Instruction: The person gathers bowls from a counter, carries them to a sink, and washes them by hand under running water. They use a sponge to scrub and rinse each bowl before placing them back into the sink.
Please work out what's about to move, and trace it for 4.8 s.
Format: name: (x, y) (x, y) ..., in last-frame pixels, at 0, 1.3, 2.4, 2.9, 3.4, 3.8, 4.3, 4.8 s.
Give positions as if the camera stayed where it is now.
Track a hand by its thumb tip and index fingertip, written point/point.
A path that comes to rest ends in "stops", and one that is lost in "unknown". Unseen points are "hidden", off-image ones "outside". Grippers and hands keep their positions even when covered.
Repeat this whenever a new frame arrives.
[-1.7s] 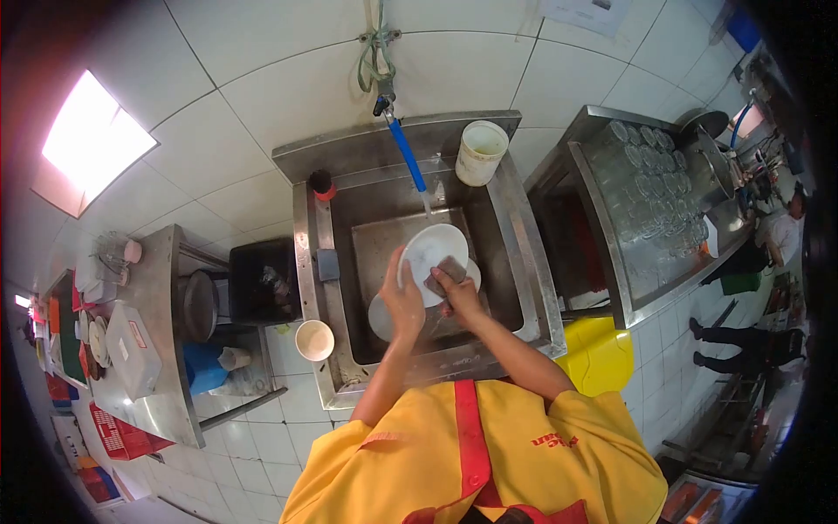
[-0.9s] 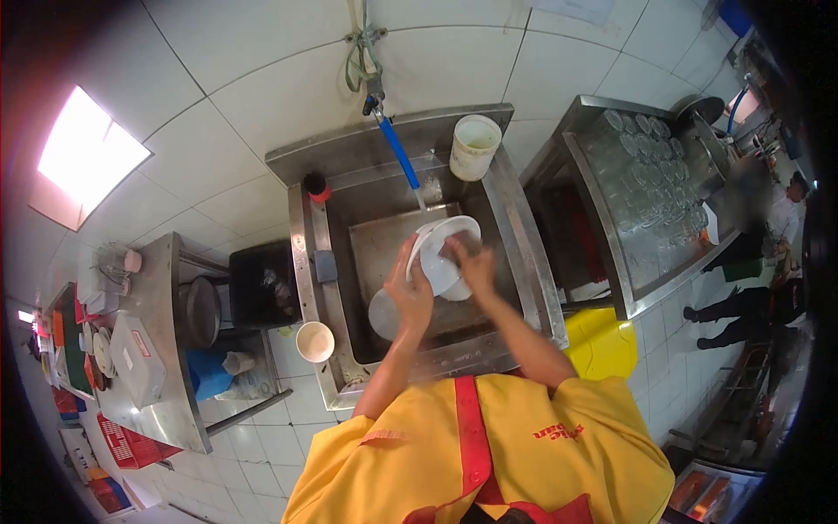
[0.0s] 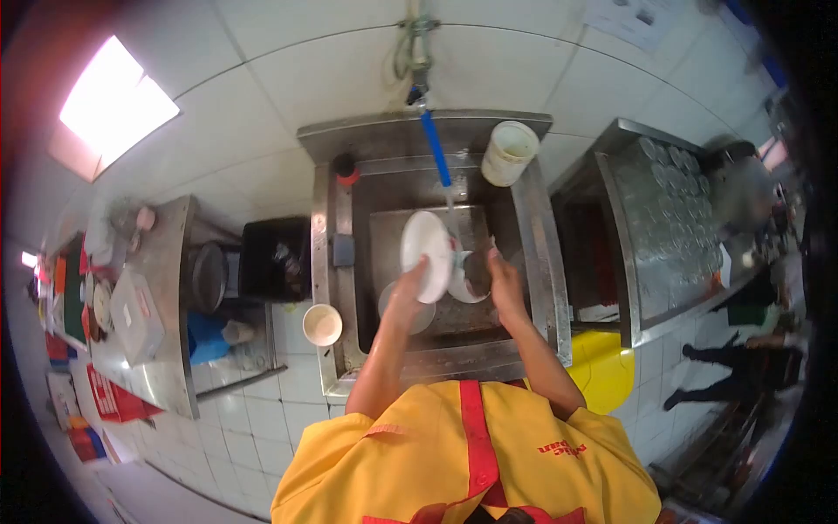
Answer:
white bowl: (426, 257) (407, 308) stops
white bowl: (467, 278) (467, 278) (479, 279) (466, 265) (461, 255) (466, 264) (460, 275) (451, 254)
brown scouring sponge: (478, 271) (490, 300) (491, 272) (464, 277) (456, 275) (465, 257) (473, 246) (469, 249)
left hand: (420, 251)/(428, 251) (417, 281)/(401, 279) (466, 264)/(466, 256) (442, 244)/(443, 248) (442, 245)/(442, 244) (441, 249)/(440, 245) (443, 258)/(442, 255) (429, 241)/(434, 227)
right hand: (485, 255)/(476, 262) (487, 283)/(486, 286) (496, 261)/(503, 263) (473, 272)/(471, 268) (465, 264)/(462, 261) (466, 267)/(462, 261) (473, 240)/(473, 229) (460, 249)/(467, 246)

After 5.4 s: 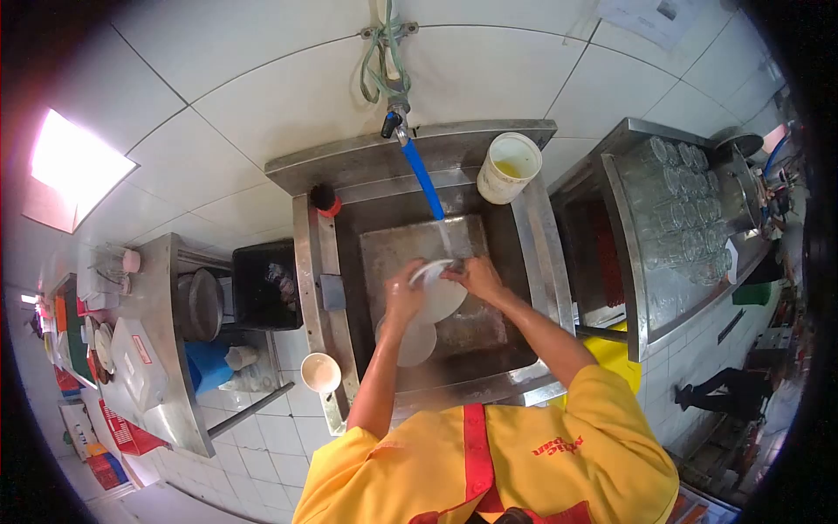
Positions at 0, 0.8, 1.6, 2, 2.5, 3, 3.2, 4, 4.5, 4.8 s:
white bowl: (437, 288) (453, 262) (447, 264) (466, 290) (419, 262) (440, 272) (424, 264) (449, 287) (450, 286) (450, 279)
brown scouring sponge: (454, 269) (461, 274) (459, 286) (458, 261) (449, 303) (478, 256) (476, 255) (507, 170) stops
left hand: (412, 272)/(414, 258) (428, 265)/(427, 246) (419, 262)/(416, 253) (445, 273)/(447, 259) (406, 265)/(406, 265) (435, 261)/(437, 261) (414, 259)/(415, 257) (422, 278)/(428, 282) (443, 281)/(444, 278) (430, 279)/(426, 276)
right hand: (447, 268)/(455, 269) (453, 260)/(452, 261) (450, 275)/(449, 285) (455, 265)/(467, 253) (445, 300)/(454, 308) (479, 249)/(463, 254) (470, 249)/(469, 247) (445, 316)/(434, 296) (463, 275)/(455, 259) (469, 279)/(465, 262)

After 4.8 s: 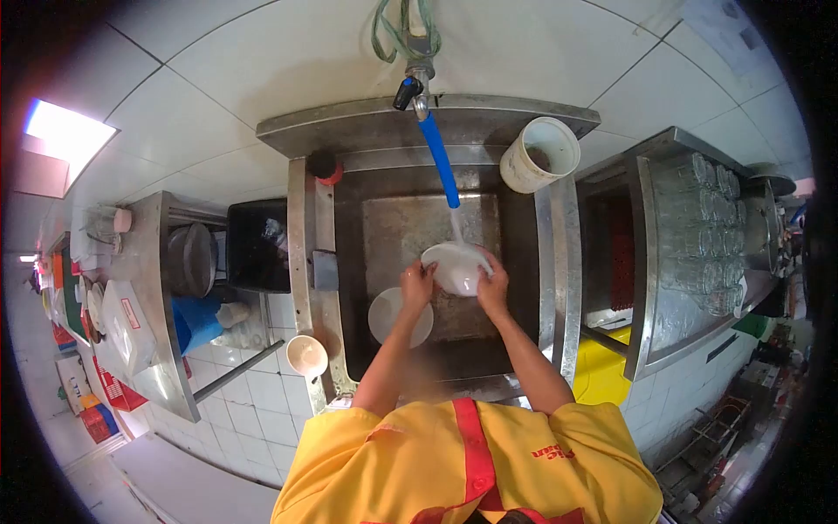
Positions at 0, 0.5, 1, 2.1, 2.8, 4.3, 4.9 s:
white bowl: (397, 317) (404, 317) (430, 292) (474, 296) (480, 312) (480, 312) hidden
white bowl: (456, 267) (470, 295) (479, 300) hidden hidden hidden hidden
white bowl: hidden hidden (404, 326) (409, 316) (434, 291) (459, 282) (473, 301)
left hand: (434, 263)/(430, 258) (386, 298)/(375, 290) (405, 281)/(403, 269) (409, 288)/(395, 273) (412, 283)/(413, 272) (402, 294)/(383, 284) (380, 293)/(381, 294)
right hand: (476, 268)/(475, 250) (484, 294)/(498, 300) (449, 276)/(459, 269) (489, 290)/(499, 292) (446, 282)/(454, 269) (480, 281)/(486, 279) (485, 313)/(513, 295)

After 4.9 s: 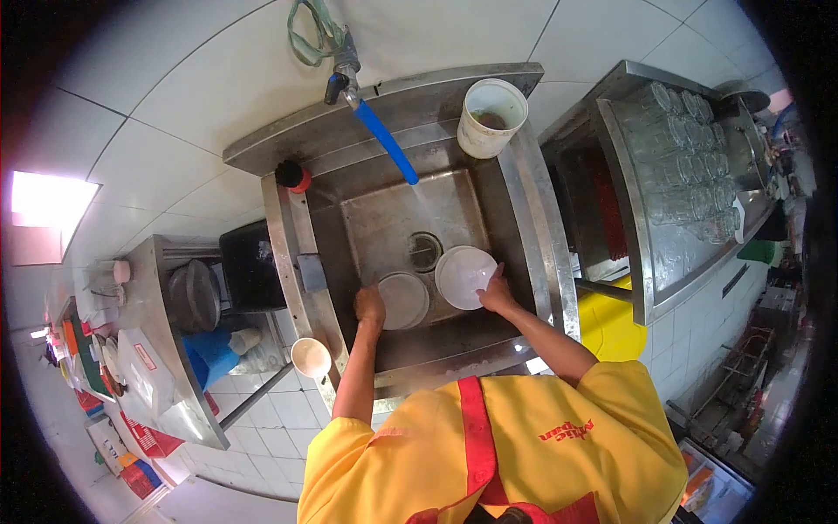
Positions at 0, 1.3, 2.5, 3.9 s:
white bowl: (401, 300) (436, 258) (449, 254) (470, 280)
white bowl: hidden (401, 301) (401, 301) (403, 269)
left hand: (373, 286)/(374, 287) (388, 269)/(382, 260) (445, 265)/(445, 254) (377, 273)/(379, 265)
right hand: (479, 285)/(504, 262) (459, 255)/(460, 254) (467, 246)/(458, 228) (434, 264)/(449, 244)

